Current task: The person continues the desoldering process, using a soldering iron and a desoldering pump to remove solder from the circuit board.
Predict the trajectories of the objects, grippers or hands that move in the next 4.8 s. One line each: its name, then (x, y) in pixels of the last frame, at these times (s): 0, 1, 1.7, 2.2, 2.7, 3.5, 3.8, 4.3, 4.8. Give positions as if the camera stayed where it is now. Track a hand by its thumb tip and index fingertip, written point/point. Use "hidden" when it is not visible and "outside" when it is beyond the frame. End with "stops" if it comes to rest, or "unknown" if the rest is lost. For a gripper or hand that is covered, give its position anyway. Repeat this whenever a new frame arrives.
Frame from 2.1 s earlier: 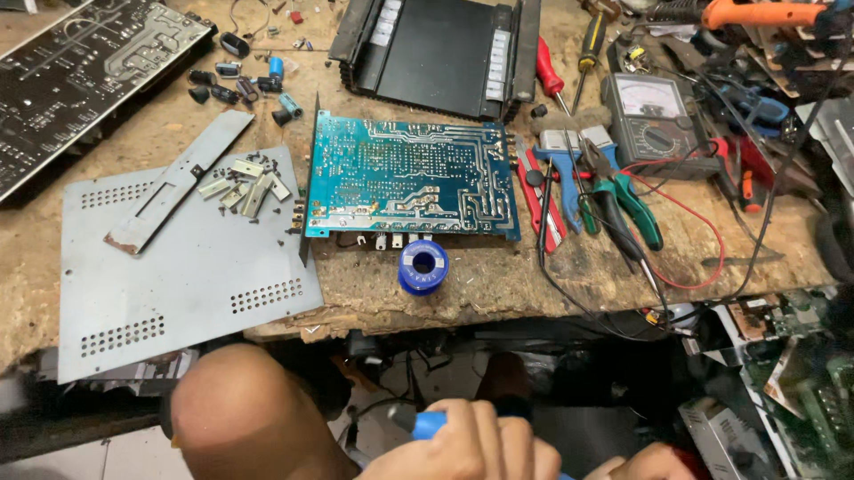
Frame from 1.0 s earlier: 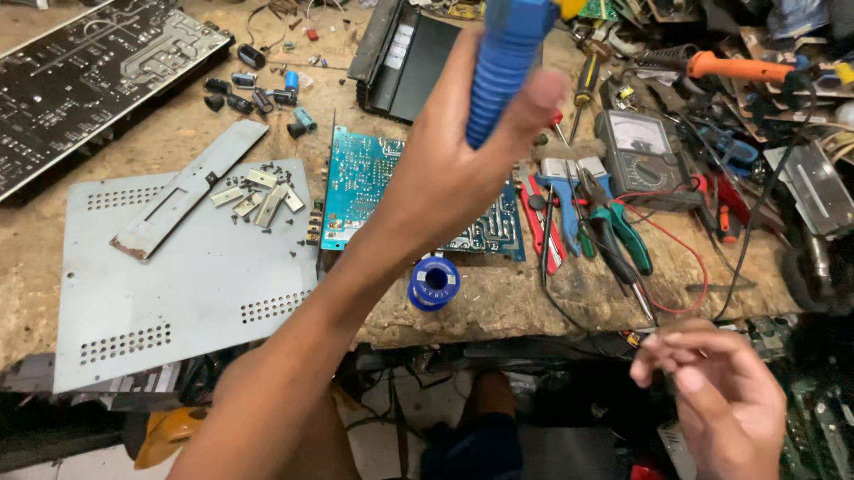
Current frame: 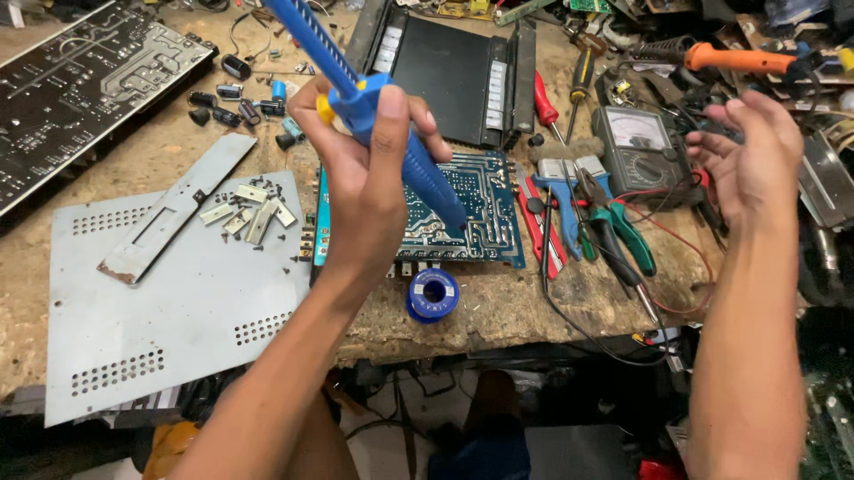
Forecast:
blue desoldering pump: (380, 123) (427, 124) (432, 148) (429, 146) (432, 149) (436, 152) (437, 153) (448, 151) (476, 158)
orange soldering iron: (714, 56) hidden (584, 335) (581, 339) (585, 341) (563, 346) (564, 344) (570, 340) (575, 338)
left hand: (392, 96)/(365, 95) (407, 124)/(441, 109) (405, 140)/(447, 135) (404, 141)/(446, 134) (406, 142)/(448, 134) (412, 146)/(449, 136) (411, 147)/(449, 137) (425, 148)/(457, 136) (456, 153)/(483, 147)
right hand: (735, 106)/(744, 99) (790, 192)/(793, 202) (611, 367)/(627, 373) (606, 372)/(623, 378) (613, 376)/(628, 380) (581, 387)/(599, 387) (583, 385)/(599, 385) (593, 378)/(612, 383) (594, 378)/(612, 386)

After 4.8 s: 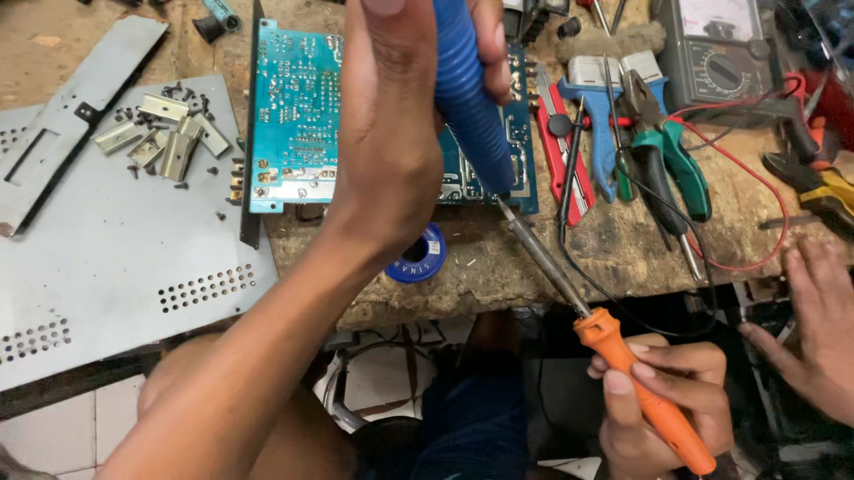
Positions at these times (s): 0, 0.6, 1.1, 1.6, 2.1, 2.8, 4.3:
blue desoldering pump: (454, 33) (508, 52) (545, 77) (541, 66) outside (495, 243) (715, 300)
orange soldering iron: (602, 333) (601, 332) (601, 332) (616, 334) (755, 297) outside hidden
left hand: (396, 13)/(475, 15) (487, 10)/(524, 30) (554, 17)/(564, 57) (553, 1)/(559, 35) (543, 37)/outside (511, 242)/(497, 236) (707, 290)/(688, 278)
right hand: (618, 371)/(640, 381) (617, 373)/(640, 378) (616, 371)/(639, 377) (639, 375)/(662, 382) (813, 355)/(818, 315) outside unknown

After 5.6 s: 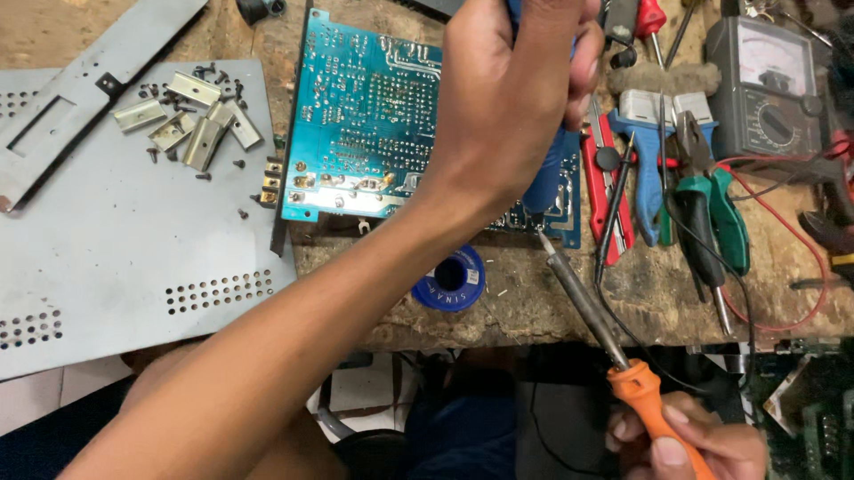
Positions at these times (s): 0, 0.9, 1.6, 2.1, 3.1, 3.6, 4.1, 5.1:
blue desoldering pump: (550, 67) (561, 63) (579, 12) (604, 27) (602, 51) (606, 42) outside outside
orange soldering iron: (636, 387) (643, 377) (636, 382) (631, 386) (634, 400) (633, 397) outside (768, 451)
left hand: outside/(587, 35) outside/(580, 31) outside/(590, 22) outside/(612, 43) outside/(607, 48) outside/(607, 49) outside (555, 450)/(534, 477)
right hand: (672, 444)/(677, 414) (681, 437)/(689, 418) (667, 438)/(675, 408) (657, 439)/(663, 420) (656, 453)/(662, 438) (663, 452)/(670, 435) outside outside

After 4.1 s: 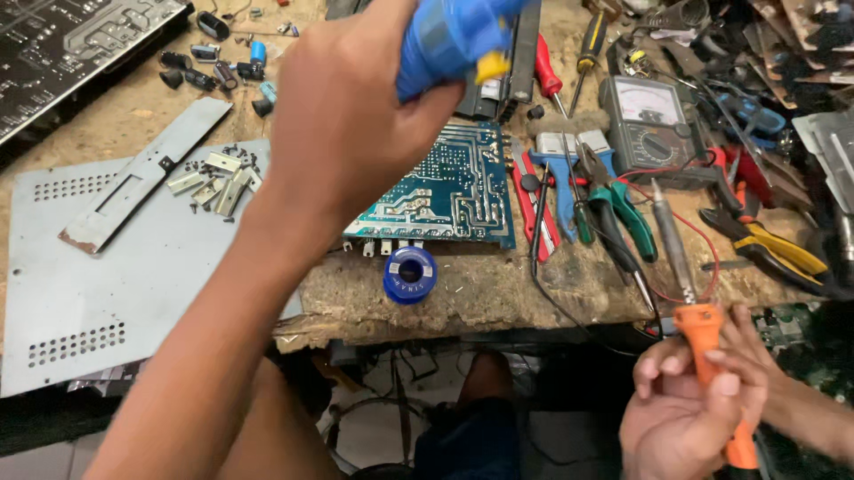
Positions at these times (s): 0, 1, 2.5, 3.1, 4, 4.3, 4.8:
blue desoldering pump: (447, 40) (476, 407) (411, 95) (405, 96) (417, 103) (421, 99) (446, 88)
orange soldering iron: (699, 324) (646, 365) (558, 336) stops
left hand: (458, 83)/(426, 51) (489, 379)/(478, 405) (420, 97)/(456, 105) (413, 92)/(443, 111) (436, 95)/(458, 111) (442, 85)/(458, 111) (467, 69)/(482, 108)
right hand: (732, 375)/(725, 357) (664, 437)/(646, 420) (588, 375)/(597, 366) (590, 378)/(599, 369) (580, 383)/(593, 374) stops

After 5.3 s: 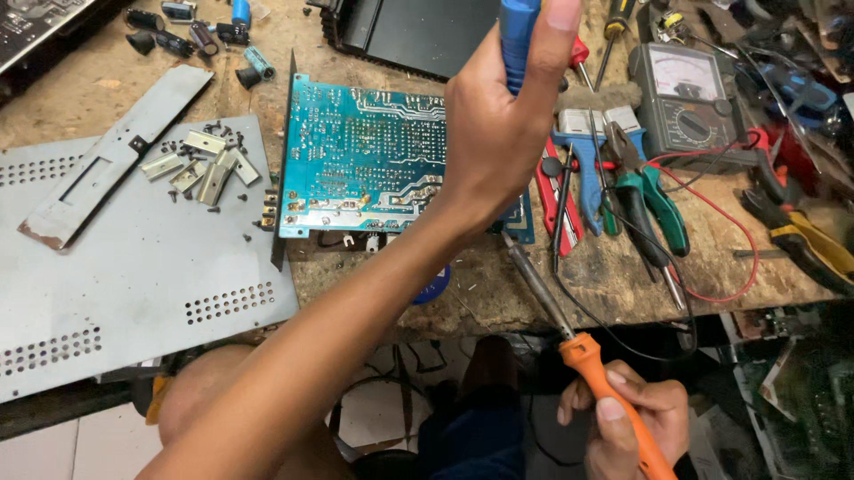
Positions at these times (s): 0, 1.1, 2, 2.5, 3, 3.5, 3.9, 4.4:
orange soldering iron: (582, 355) (694, 347) (658, 409) (722, 404) outside outside outside outside
left hand: (560, 22)/(538, 89) (472, 87)/(432, 62) (455, 472)/outside (524, 453)/(523, 478) (538, 164)/(422, 176) outside/(391, 25) outside/(381, 17) (452, 3)/(392, 54)
right hand: (612, 398)/(622, 392) (719, 406)/(711, 369) (684, 455)/(623, 451) (753, 450)/(668, 451) outside/(820, 317) outside outside outside

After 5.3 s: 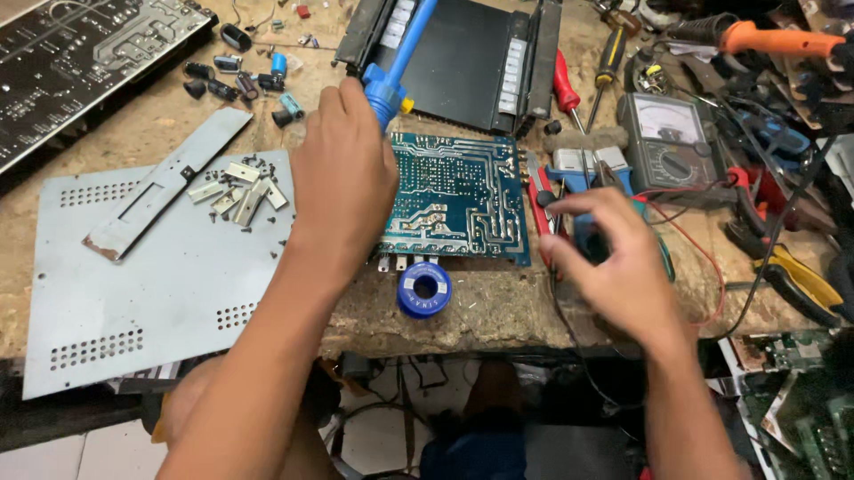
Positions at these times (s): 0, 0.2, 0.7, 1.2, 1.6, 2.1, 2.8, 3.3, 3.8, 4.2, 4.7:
blue desoldering pump: (363, 127) (355, 158) (141, 134) stops
teal circuit board: (420, 195) (420, 195) (431, 169) (422, 163) (415, 169) (408, 154) (400, 128) (401, 114) (392, 111) (391, 125) (405, 136)
green-handled pliers: (627, 213) (627, 213) (627, 213) (627, 213) (623, 215) (650, 319) (541, 232) (527, 217) (515, 216) (516, 227) (526, 245)
left hand: (377, 135)/(360, 105) (384, 161)/(359, 117) (461, 241)/(460, 171) (436, 177)/(429, 218) (441, 195)/(433, 223) (459, 194)/(440, 206) (401, 158)/(399, 180) (390, 146)/(390, 171) (392, 153)/(382, 160) (402, 156)/(400, 152) (422, 165)/(420, 159)
right hand: (543, 241)/(551, 213) (519, 270)/(526, 248) (538, 231)/(546, 228) (634, 242)/(651, 233) (621, 235)/(642, 225) (662, 340)/(635, 307) (539, 258)/(551, 255) (524, 238)/(535, 236) (511, 237)/(523, 240) (511, 247)/(524, 251) (519, 265)/(530, 271)

